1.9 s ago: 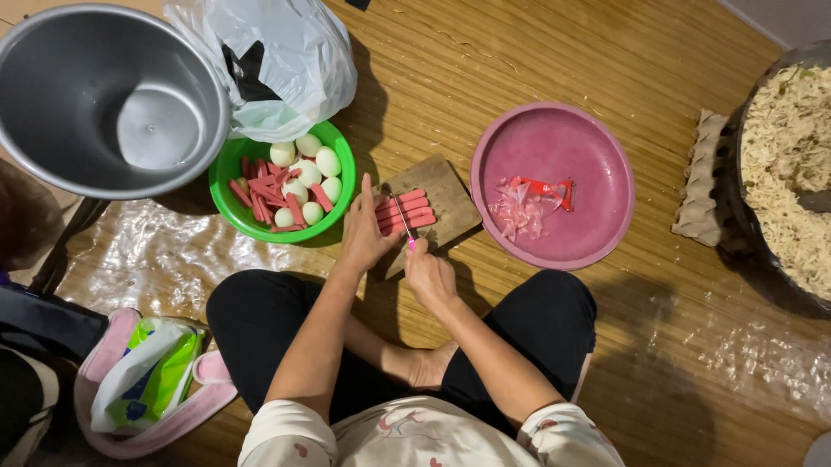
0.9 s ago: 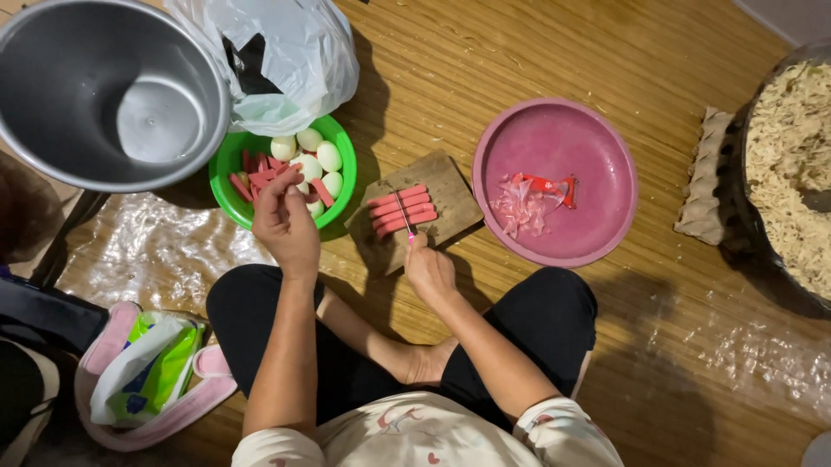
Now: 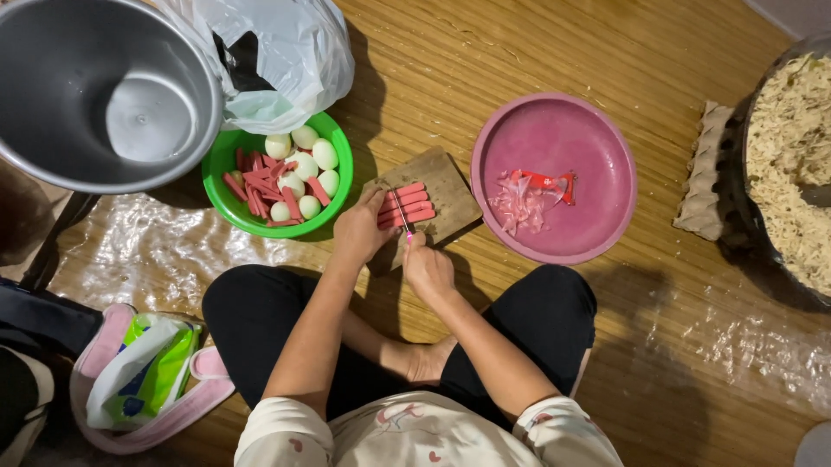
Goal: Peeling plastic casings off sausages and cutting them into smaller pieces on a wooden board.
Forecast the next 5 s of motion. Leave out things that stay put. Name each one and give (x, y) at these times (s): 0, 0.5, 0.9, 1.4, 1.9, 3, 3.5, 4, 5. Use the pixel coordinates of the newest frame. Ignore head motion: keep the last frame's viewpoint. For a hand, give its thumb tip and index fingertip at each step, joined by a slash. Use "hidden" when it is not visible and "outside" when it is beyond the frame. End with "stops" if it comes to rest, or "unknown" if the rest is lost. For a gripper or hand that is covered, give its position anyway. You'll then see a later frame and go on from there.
small knife with pink handle: (405, 224) (406, 226) (405, 225) (405, 225) (403, 222) (426, 226) (438, 233) (422, 255) (419, 265)
pink sausage piece: hidden hidden hidden hidden hidden (405, 219) (401, 216) (381, 244) (396, 242)
left hand: (398, 233)/(385, 192) (397, 234)/(384, 194) (397, 234)/(383, 193) (397, 234)/(384, 194) (399, 233)/(385, 194) (411, 231)/(379, 193) (403, 231)/(392, 225) (391, 251)/(371, 240) (392, 239)/(390, 246)
right hand: (406, 247)/(416, 250) (404, 247)/(416, 251) (404, 249)/(416, 251) (405, 249)/(415, 251) (408, 244)/(415, 248) (428, 244)/(439, 250) (435, 256)/(445, 259) (425, 275)/(434, 278) (425, 288)/(432, 290)

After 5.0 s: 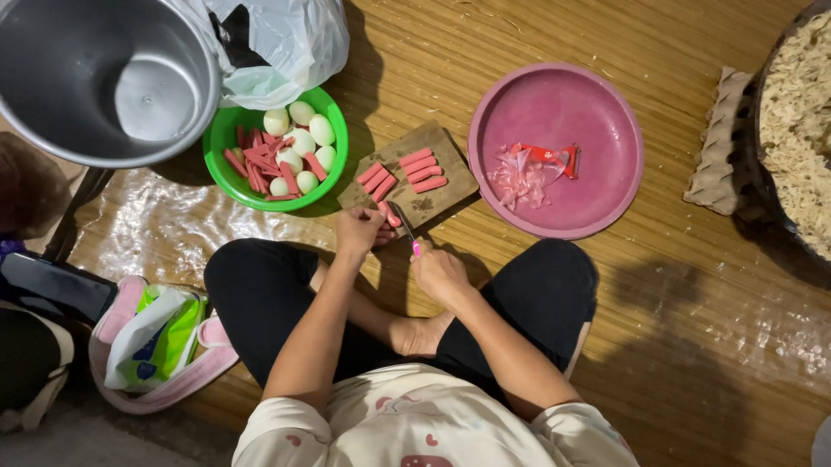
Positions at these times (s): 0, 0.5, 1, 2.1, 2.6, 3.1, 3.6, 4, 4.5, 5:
small knife with pink handle: (410, 235) (416, 234) (413, 233) (409, 232) (404, 228) (410, 229) (405, 233) (403, 234) (429, 225) (443, 217)
pink sausage piece: (390, 214) (395, 210) (392, 211) (391, 210) (391, 209) (391, 212) (389, 212) (390, 211) (401, 210) (411, 197)
left hand: (386, 211)/(384, 218) (391, 208)/(390, 210) (386, 212)/(388, 212) (386, 206)/(387, 211) (385, 209)/(386, 210) (385, 212)/(384, 210) (383, 212)/(385, 209) (383, 210)/(383, 207) (390, 203)/(389, 210) (410, 212)/(400, 202)
right hand: (415, 257)/(424, 260) (420, 257)/(429, 257) (414, 252)/(425, 257) (410, 254)/(421, 260) (409, 249)/(415, 254) (411, 249)/(420, 256) (407, 254)/(414, 258) (409, 256)/(415, 261) (432, 230)/(430, 246) (441, 220)/(440, 235)

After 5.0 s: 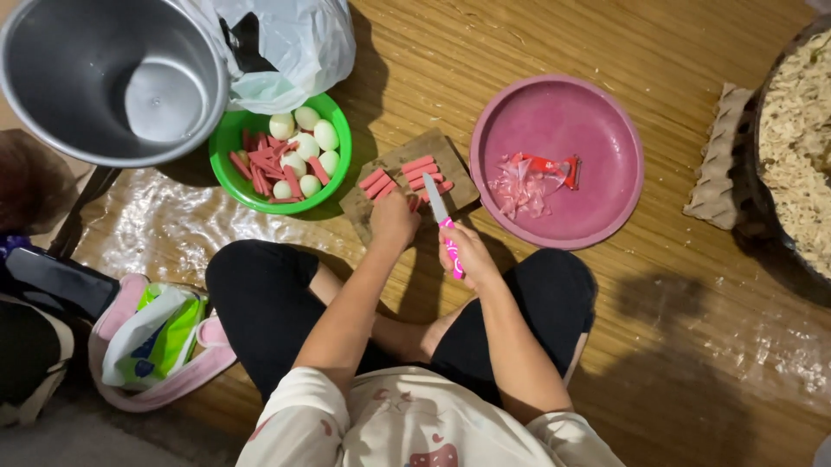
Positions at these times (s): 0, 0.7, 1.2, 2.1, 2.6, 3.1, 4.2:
small knife with pink handle: (444, 223) (424, 233) (412, 236) (411, 230) (408, 224) (414, 234) (410, 229)
pink sausage piece: (384, 192) (392, 188) (393, 206) (397, 207) (398, 207) (399, 209) (403, 212)
left hand: (412, 217)/(402, 207) (381, 191)/(380, 196) (393, 206)/(390, 205) (391, 203)/(392, 205) (392, 202)/(392, 201) (389, 203)/(387, 199) (392, 210)/(394, 206)
right hand: (442, 225)/(441, 241) (419, 244)/(421, 254) (406, 250)/(410, 260) (409, 250)/(416, 255) (409, 244)/(414, 249) (415, 256)/(423, 259) (414, 249)/(418, 254)

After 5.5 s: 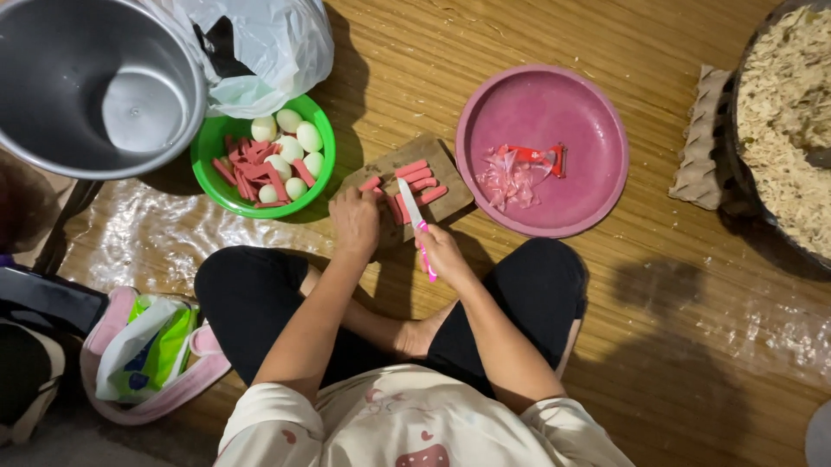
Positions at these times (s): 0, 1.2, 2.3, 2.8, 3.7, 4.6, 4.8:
small knife with pink handle: (418, 226) (394, 231) (388, 233) (386, 237) (394, 241) (397, 230) (387, 233)
pink sausage piece: (377, 193) (379, 210) stops
pink sausage piece: (369, 184) (369, 184) (369, 184) (369, 184) (369, 184) (365, 210) (366, 212)
left hand: (374, 195)/(368, 197) (372, 209)/(370, 208) (370, 207)/(369, 207) (368, 210)/(370, 210) (369, 209)/(370, 208) (365, 213)/(362, 211) (362, 211)/(358, 208)
right hand: (415, 230)/(416, 246) (394, 254)/(403, 255) (396, 249)/(402, 258) (392, 257)/(397, 261) (399, 260)/(407, 265) (397, 246)/(405, 254) (386, 251)/(395, 257)

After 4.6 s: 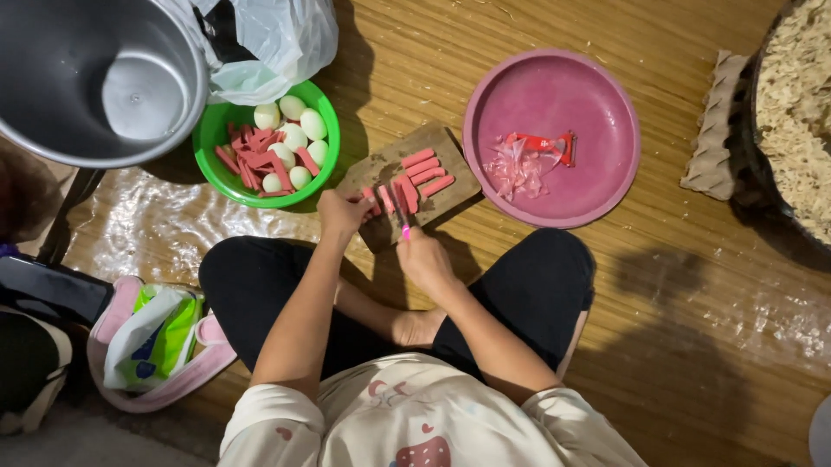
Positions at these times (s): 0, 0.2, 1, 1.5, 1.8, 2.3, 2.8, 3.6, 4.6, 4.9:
small knife with pink handle: (403, 221) (393, 223) (382, 223) (380, 219) (388, 227) (380, 222) (386, 232) (409, 224) (380, 220) (373, 224)
pink sausage piece: (418, 157) (418, 157) (418, 157) (418, 157) (418, 157) (418, 157) (418, 157) (418, 153) (366, 202) (364, 203)
left hand: (370, 203)/(367, 201) (367, 201)/(363, 198) (363, 199)/(363, 199) (365, 200)/(362, 196) (363, 201)/(361, 197) (363, 200)/(363, 196) (365, 198)/(363, 196) (412, 154)/(407, 153) (359, 202)/(357, 200) (357, 205)/(356, 201)
right hand: (403, 237)/(410, 244) (391, 242)/(401, 248) (381, 242)/(393, 248) (383, 235)/(391, 241) (390, 242)/(400, 251) (380, 242)/(392, 247) (390, 249)/(401, 256) (411, 234)/(408, 245) (376, 242)/(389, 243) (378, 246)/(386, 248)

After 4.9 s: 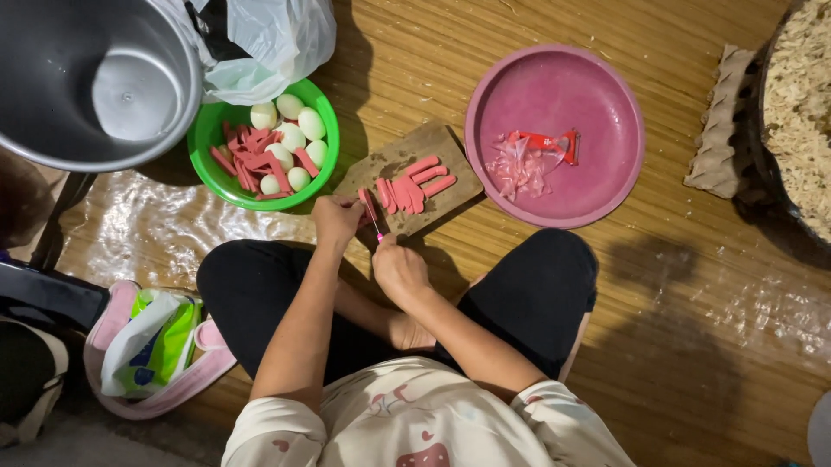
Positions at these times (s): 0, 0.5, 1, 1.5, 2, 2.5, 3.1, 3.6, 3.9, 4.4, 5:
small knife with pink handle: (377, 227) (375, 224) (381, 235) (375, 232) (372, 222) (401, 229) (396, 233) (387, 229) (381, 227) (373, 230) (371, 220)
pink sausage piece: (422, 165) (422, 165) (422, 165) (422, 165) (422, 165) (422, 165) (428, 160) (364, 207) stops
left hand: (360, 206)/(358, 202) (363, 204)/(361, 203) (359, 204)/(360, 204) (360, 207)/(359, 202) (359, 205)/(358, 203) (369, 200)/(370, 197) (425, 172)/(421, 162) (361, 208)/(353, 202) stops
right hand: (382, 249)/(390, 251) (383, 247)/(391, 247) (386, 259)/(396, 261) (378, 253)/(390, 253) (382, 241)/(389, 246) (402, 228)/(403, 249) (393, 241)/(395, 253) (388, 243)/(394, 252) (385, 244)/(392, 249) (380, 248)/(386, 253) (378, 238)/(383, 244)

